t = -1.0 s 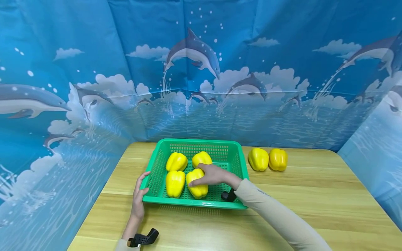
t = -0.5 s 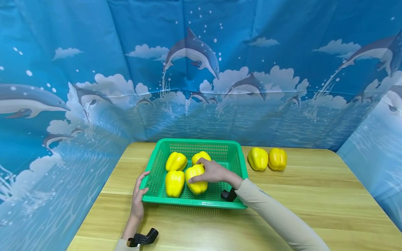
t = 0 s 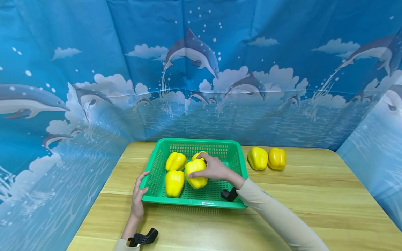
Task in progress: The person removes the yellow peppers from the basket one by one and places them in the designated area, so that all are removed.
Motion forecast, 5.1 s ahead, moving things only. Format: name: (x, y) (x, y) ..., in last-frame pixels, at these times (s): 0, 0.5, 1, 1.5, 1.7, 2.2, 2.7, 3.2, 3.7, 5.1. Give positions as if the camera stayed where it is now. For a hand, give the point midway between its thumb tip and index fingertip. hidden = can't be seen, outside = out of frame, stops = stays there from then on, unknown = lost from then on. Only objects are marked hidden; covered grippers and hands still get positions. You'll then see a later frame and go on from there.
yellow bell pepper: (196, 174) (198, 169) (203, 164) (212, 160) (219, 157) (241, 150) (268, 146) (290, 146) (303, 151) (297, 160)
right hand: (199, 168) (201, 163) (210, 158) (219, 153) (225, 150) (248, 143) (276, 138) (299, 140) (312, 148) (307, 157)

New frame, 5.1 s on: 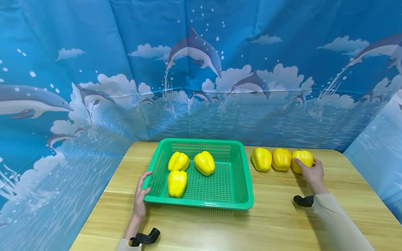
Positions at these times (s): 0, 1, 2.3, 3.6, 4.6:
right hand: (312, 158) (313, 160) (306, 152) (249, 152) (228, 152)

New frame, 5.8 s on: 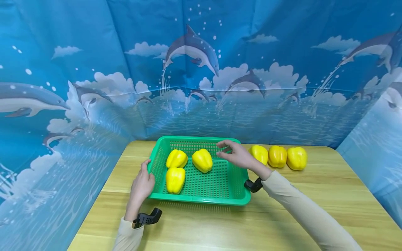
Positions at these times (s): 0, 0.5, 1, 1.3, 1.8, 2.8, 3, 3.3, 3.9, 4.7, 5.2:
yellow bell pepper: (202, 160) (202, 160) (202, 160) (202, 160) (201, 160) (201, 160) (202, 161) (202, 162) (200, 164) (198, 155) (201, 147)
right hand: (222, 149) (218, 147) (211, 151) (208, 152) (206, 153) (206, 155) (206, 156) (207, 157) (205, 158) (204, 149) (208, 140)

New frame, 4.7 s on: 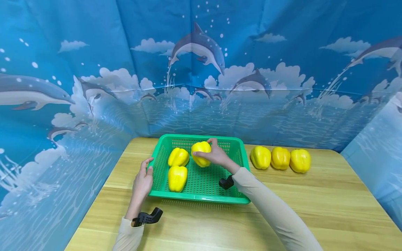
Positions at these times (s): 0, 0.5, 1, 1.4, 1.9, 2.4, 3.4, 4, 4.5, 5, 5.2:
yellow bell pepper: (202, 154) (205, 146) (212, 147) (228, 148) (254, 153) (268, 164) (268, 179) stops
right hand: (208, 148) (211, 140) (219, 140) (235, 141) (263, 145) (276, 157) (276, 173) (277, 173) (277, 173) (279, 166) (275, 163)

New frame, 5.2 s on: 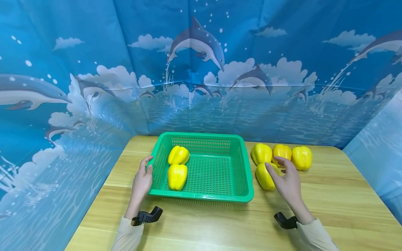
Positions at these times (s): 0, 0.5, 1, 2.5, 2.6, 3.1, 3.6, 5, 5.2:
yellow bell pepper: (178, 177) (178, 177) (178, 177) (178, 177) (177, 177) (177, 177) (178, 177) (183, 168) (183, 166)
right hand: (276, 161) (253, 151) (217, 150) (183, 175) (183, 175) (182, 175) (182, 175) (186, 167) (188, 164)

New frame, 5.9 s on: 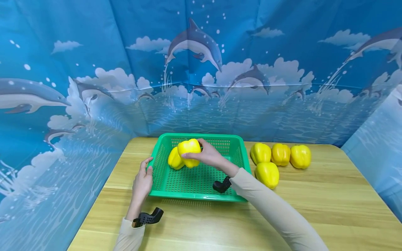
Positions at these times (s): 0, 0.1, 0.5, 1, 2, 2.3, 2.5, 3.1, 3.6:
yellow bell pepper: (190, 153) (191, 151) (198, 147) (208, 144) (247, 144) (259, 145) (266, 147) (289, 154) (295, 160)
right hand: (194, 149) (195, 148) (204, 142) (215, 137) (255, 137) (267, 139) (275, 141) (297, 150) (301, 156)

